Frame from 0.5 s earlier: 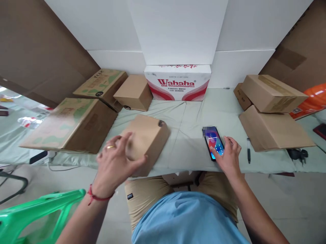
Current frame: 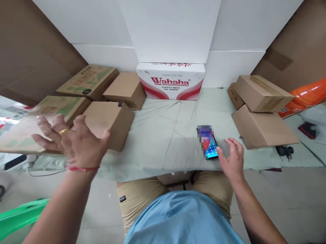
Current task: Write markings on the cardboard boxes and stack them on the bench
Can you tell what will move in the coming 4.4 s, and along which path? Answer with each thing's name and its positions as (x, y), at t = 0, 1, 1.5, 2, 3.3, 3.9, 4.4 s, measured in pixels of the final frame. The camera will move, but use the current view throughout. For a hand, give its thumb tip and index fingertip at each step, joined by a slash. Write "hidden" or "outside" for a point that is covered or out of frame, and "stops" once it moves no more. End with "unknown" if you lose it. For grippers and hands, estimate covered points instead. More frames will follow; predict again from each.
long taped cardboard box with white label: (262, 93) (253, 89) (250, 89) hidden (170, 146) (192, 144) (184, 143)
right hand: (220, 147)/(225, 140) (250, 103)/(265, 90) (255, 88)/(262, 94) unknown

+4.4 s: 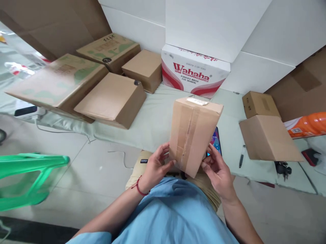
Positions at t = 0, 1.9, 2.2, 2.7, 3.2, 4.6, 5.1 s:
long taped cardboard box with white label: (194, 136) (196, 167) (177, 162) (172, 157) (180, 152) (182, 132) (180, 133)
pen with black grip: (241, 157) (241, 157) (241, 157) (241, 157) (241, 157) (199, 105) (196, 107)
left hand: (176, 159)/(173, 144) (175, 159)/(178, 141) (169, 148)/(174, 138) (162, 140)/(176, 148) (182, 149)/(173, 127) (203, 165)/(197, 141) (203, 166)/(197, 142)

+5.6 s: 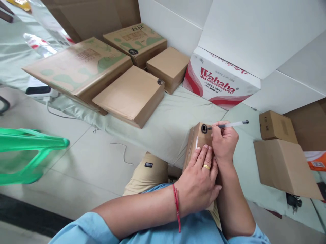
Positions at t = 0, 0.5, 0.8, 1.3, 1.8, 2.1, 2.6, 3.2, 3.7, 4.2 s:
black smartphone: (232, 158) (232, 158) (232, 158) (232, 158) (232, 158) (229, 156) (230, 157) (239, 160) (247, 156) (230, 158)
long taped cardboard box with white label: (198, 144) (198, 144) (198, 144) (198, 143) (201, 149) (200, 149) (200, 151) (186, 151) (197, 149) (172, 144)
pen with black grip: (229, 125) (229, 125) (229, 128) (227, 127) (250, 173) (257, 180) stops
left hand: (221, 186)/(216, 158) (221, 186)/(216, 158) (221, 186)/(216, 157) (221, 186)/(215, 158) (216, 219)/(220, 161) (211, 217)/(219, 171) (204, 195)/(215, 174) (208, 189)/(220, 178) (199, 198)/(217, 175) (156, 162)/(162, 146)
right hand: (214, 126)/(212, 128) (215, 127)/(213, 127) (215, 129)/(214, 131) (212, 129)/(210, 132) (245, 167)/(254, 179) (221, 161)/(232, 160) (218, 161)/(232, 158) (203, 165)/(227, 150) (217, 162)/(241, 152) (220, 162)/(234, 159)

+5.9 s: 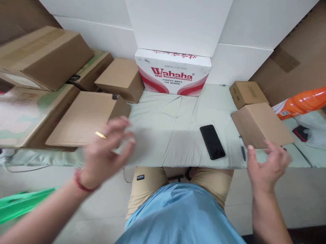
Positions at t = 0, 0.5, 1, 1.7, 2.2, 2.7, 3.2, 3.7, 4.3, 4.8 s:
small cardboard box with clear tape: (261, 125) (257, 124) (252, 122) (170, 135) (175, 141) (161, 141) (172, 144) (163, 152) (160, 156) (144, 159)
left hand: (133, 140)/(132, 135) (165, 149)/(167, 149) (165, 150)/(167, 150) (149, 173)/(157, 152) (158, 171)/(164, 155) (138, 169)/(144, 163) (154, 185)/(157, 163) (124, 180)/(142, 166) (135, 170)/(140, 161) (128, 176)/(132, 166)

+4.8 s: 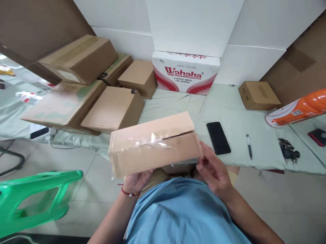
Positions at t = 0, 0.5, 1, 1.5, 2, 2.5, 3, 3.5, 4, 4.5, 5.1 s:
small cardboard box with clear tape: (155, 144) (187, 154) (171, 162) (159, 134) (161, 136) (168, 107) (172, 114) stops
pen with black grip: (249, 146) (249, 146) (249, 146) (246, 140) (250, 147) (257, 137) (240, 133) (257, 121) (232, 111) (223, 107) (210, 115)
left hand: (140, 158)/(144, 151) (149, 164)/(155, 148) (139, 165)/(151, 161) (134, 152)/(148, 147) (129, 137)/(148, 143) (165, 118)/(161, 97) (182, 126)/(179, 115) (179, 129)/(177, 119) (178, 128)/(177, 122) (175, 131)/(179, 125) (175, 129)/(179, 124)
right hand: (199, 166)/(197, 148) (220, 147)/(216, 136) (202, 156)/(201, 134) (236, 137)/(248, 136) (250, 138)/(251, 137) (247, 134)/(242, 134) (237, 133)/(232, 140) (257, 126)/(249, 122) (246, 110)/(231, 112) (213, 111)/(209, 110) (196, 118)/(194, 122)

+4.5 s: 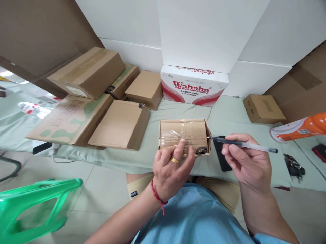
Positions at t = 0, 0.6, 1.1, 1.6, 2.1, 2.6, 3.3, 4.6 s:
small cardboard box with clear tape: (184, 138) (184, 137) (184, 137) (184, 137) (184, 139) (184, 141) (184, 136) (204, 117)
pen with black grip: (244, 144) (229, 149) (224, 149) (237, 147) (233, 145) (219, 142) (255, 146) (254, 160)
left hand: (188, 154)/(193, 150) (188, 154)/(193, 149) (187, 154)/(193, 150) (187, 154)/(192, 151) (187, 156)/(193, 153) (186, 160)/(193, 156) (189, 151)/(191, 146) (212, 135)/(200, 114)
right hand: (232, 144)/(226, 140) (213, 148)/(211, 151) (208, 149)/(206, 152) (220, 145)/(217, 152) (219, 145)/(217, 153) (207, 142)/(207, 153) (243, 142)/(251, 155) (222, 159)/(231, 151)

